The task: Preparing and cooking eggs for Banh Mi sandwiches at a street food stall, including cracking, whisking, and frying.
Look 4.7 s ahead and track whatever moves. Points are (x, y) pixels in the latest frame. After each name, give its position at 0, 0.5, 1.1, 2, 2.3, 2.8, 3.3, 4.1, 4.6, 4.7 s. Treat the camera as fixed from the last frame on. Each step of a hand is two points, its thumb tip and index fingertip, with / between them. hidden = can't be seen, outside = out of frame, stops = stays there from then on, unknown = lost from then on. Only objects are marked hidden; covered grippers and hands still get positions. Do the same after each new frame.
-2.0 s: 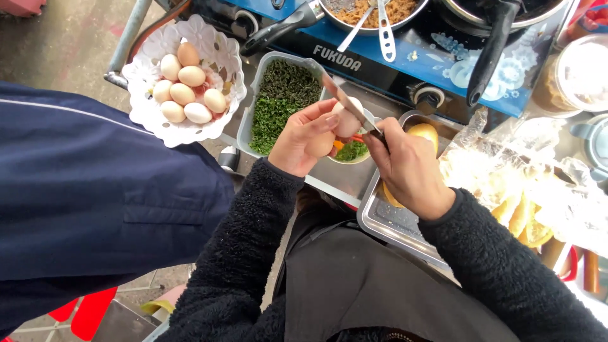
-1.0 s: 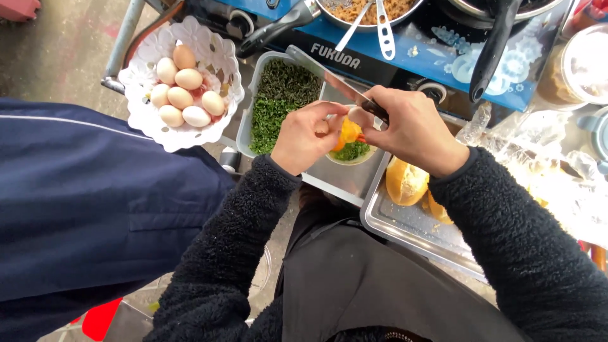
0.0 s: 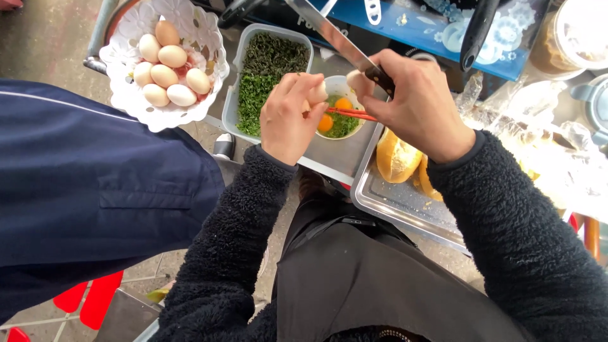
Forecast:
kitchen knife with dark handle: (347, 49) (358, 54) (361, 50) (358, 54) (355, 54) (354, 55) (348, 57) (330, 77) (246, 104) (234, 92)
pale egg: (357, 83) (352, 80) (357, 75) (361, 80) (360, 80) (355, 84) (349, 87) (326, 124) (251, 152) (240, 154)
brown eggshell: hidden hidden hidden hidden hidden hidden hidden (308, 160) (254, 180) (239, 184)
left hand: (322, 106)/(321, 81) (320, 110)/(320, 100) (314, 114)/(351, 82) (321, 136)/(349, 96) (318, 134)/(329, 97) (344, 158)/(347, 98) (359, 154)/(336, 97) (316, 134)/(318, 108) (252, 149)/(259, 137) (235, 154)/(244, 142)
right hand: (362, 87)/(373, 90) (351, 76)/(366, 84) (351, 71)/(378, 86) (357, 80)/(369, 85) (362, 83)/(369, 88) (354, 90)/(374, 95) (346, 96)/(368, 98) (334, 124)/(349, 119) (249, 141)/(258, 119) (238, 125)/(239, 107)

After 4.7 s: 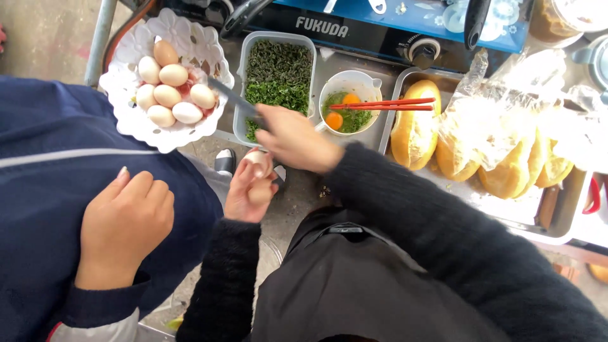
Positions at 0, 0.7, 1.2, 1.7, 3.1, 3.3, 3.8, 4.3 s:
kitchen knife with dark handle: (242, 103) (197, 82) stops
pale egg: (257, 163) (368, 219) outside hidden hidden hidden hidden hidden
clear plastic seasoning tub: (597, 68) (597, 68) (597, 68) (597, 68) (460, 166) (446, 157) (426, 155) (406, 156)
round grey-blue clip lid: (600, 65) (600, 65) (600, 65) (600, 65) outside outside stops
small white plastic spoon: hidden hidden hidden hidden (532, 175) (499, 170) (527, 161) (495, 151)
left hand: (252, 164)/(258, 150) (355, 193)/(365, 200) (484, 308)/(464, 288) (293, 181)/(292, 188) (490, 141)/(532, 126) (461, 138)/(487, 119) (444, 145)/(471, 131) (404, 144)/(438, 134)
right hand: (255, 133)/(252, 115) (372, 233)/(381, 204) outside (510, 270)/(505, 295) outside/(607, 100) outside (534, 152)/(536, 150) (524, 128)/(527, 133)

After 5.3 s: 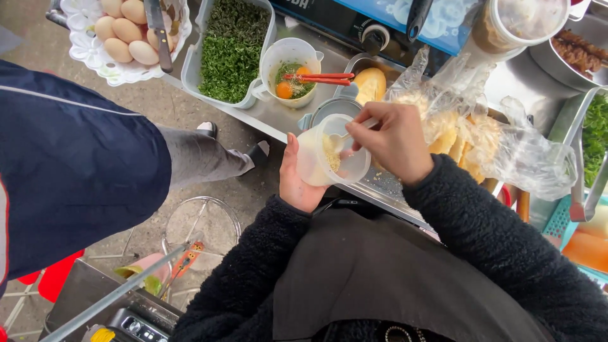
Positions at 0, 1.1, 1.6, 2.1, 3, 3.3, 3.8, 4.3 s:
clear plastic measuring jug: (291, 72) (291, 72) (291, 72) (291, 72) (291, 72) (324, 51) (395, 39) (422, 53)
pair of red chopsticks: (321, 78) (321, 78) (321, 78) (321, 78) (326, 62) (358, 63) (414, 60) (442, 51)
clear plastic seasoning tub: (333, 151) (325, 153) (464, 158) (553, 77) (560, 89) stops
round grey-blue clip lid: (335, 112) (335, 112) (563, 151) (584, 66) (573, 82) stops
small white plastic spoon: (344, 139) (320, 148) (465, 159) hidden hidden hidden hidden hidden
left hand: (286, 130)/(324, 128) (281, 136)/(326, 131) (443, 111)/(495, 125) (516, 113)/(505, 97) (295, 96)/(293, 98) (304, 82)/(302, 67) (366, 77)/(372, 93) (390, 91)/(394, 109)
right hand: (353, 125)/(352, 132) (337, 130)/(347, 121) (528, 189)/(534, 95) (545, 86)/(605, 47) (333, 63)/(335, 64) (360, 63)/(359, 59) (428, 56)/(425, 46) (464, 71)/(462, 62)

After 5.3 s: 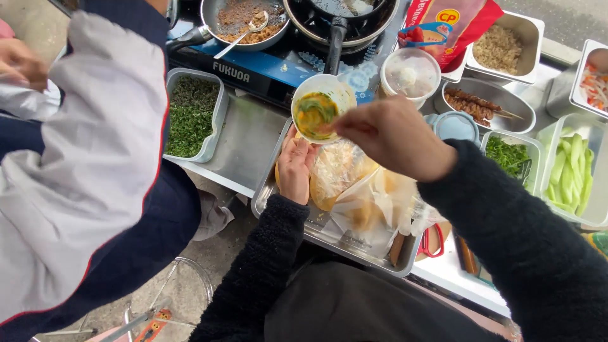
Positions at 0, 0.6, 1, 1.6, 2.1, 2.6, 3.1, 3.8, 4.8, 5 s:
clear plastic measuring jug: (322, 109) (323, 99) (321, 66) outside outside outside outside outside outside outside
pair of red chopsticks: (331, 126) (335, 123) (338, 94) outside outside outside outside outside outside outside
small black frying pan: (344, 6) (344, 6) (344, 6) (344, 6) outside outside stops
left hand: (300, 137)/(310, 148) (296, 131)/(304, 142) (289, 105)/(296, 119) outside outside outside outside outside outside outside
right hand: (339, 122)/(334, 119) (336, 116)/(332, 114) (337, 93)/(330, 88) outside (321, 71)/(343, 39) (346, 75)/(355, 36) (304, 0)/outside outside outside outside

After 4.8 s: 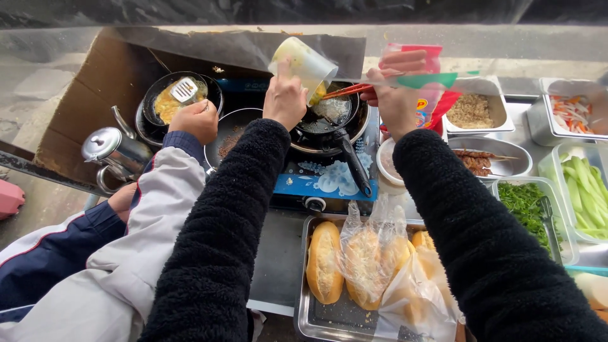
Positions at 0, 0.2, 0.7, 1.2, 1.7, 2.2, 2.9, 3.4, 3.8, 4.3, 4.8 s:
clear plastic measuring jug: (303, 69) (305, 60) (311, 54) (302, 56) (309, 65) (313, 60) (316, 60) (310, 47) (310, 47) (308, 55) (310, 70)
pair of red chopsticks: (351, 90) (351, 94) (365, 91) (367, 88) (338, 89) (341, 76) (350, 83) (349, 95) (348, 99) (359, 93) (327, 78)
left hand: (304, 90)/(296, 91) (305, 88)/(298, 88) (297, 86)/(301, 95) (298, 82)/(287, 60) (291, 73)/(287, 76) (289, 70)/(289, 76) (300, 77)/(299, 76) (295, 73)/(290, 43) (296, 78)/(293, 74) (296, 85)/(293, 84) (282, 81)/(286, 89)
right hand: (371, 68)/(369, 77) (367, 73)/(364, 82) (367, 82)/(368, 78) (372, 81)/(374, 80) (351, 89)/(350, 82) (349, 86)/(346, 77) (361, 82)/(355, 79) (363, 94)/(354, 91) (359, 98)/(351, 94) (368, 90)/(362, 84) (332, 70)/(342, 64)

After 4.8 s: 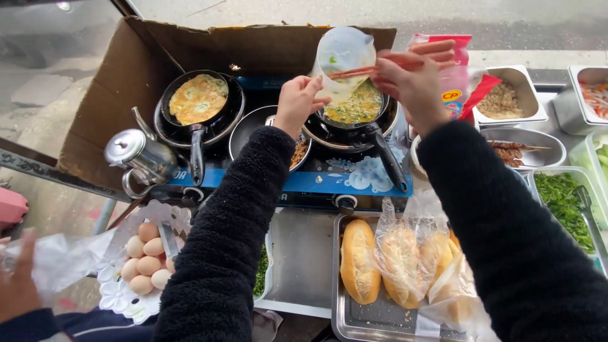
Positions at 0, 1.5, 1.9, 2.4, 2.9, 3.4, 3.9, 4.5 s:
clear plastic measuring jug: (344, 63) (271, 75) stops
pair of red chopsticks: (366, 70) (285, 42) stops
small black frying pan: (352, 101) (356, 104) (323, 109) (195, 104) (188, 99) (195, 104) stops
black frying pan with golden omelette: (198, 99) (197, 100) (176, 85) (114, 62) (99, 52) (173, 60) (286, 67) (357, 100)
slotted metal spatula: (260, 91) (260, 91) (260, 91) (260, 91) (260, 91) (175, 150) (149, 156) (412, 204)
left hand: (316, 75)/(319, 84) (217, 156)/(199, 156) (194, 153)/(189, 160) (128, 149)/(121, 158) (120, 150)/(113, 152) (167, 159)/(161, 158) (251, 154)/(245, 154) (360, 164)/(352, 172)
right hand: (377, 61)/(386, 54) (380, 171)/(385, 138) (359, 186)/(361, 150) (240, 160)/(232, 130) (213, 155)/(211, 133) (258, 193)/(246, 182) (261, 183)/(248, 179) (499, 274)/(496, 270)

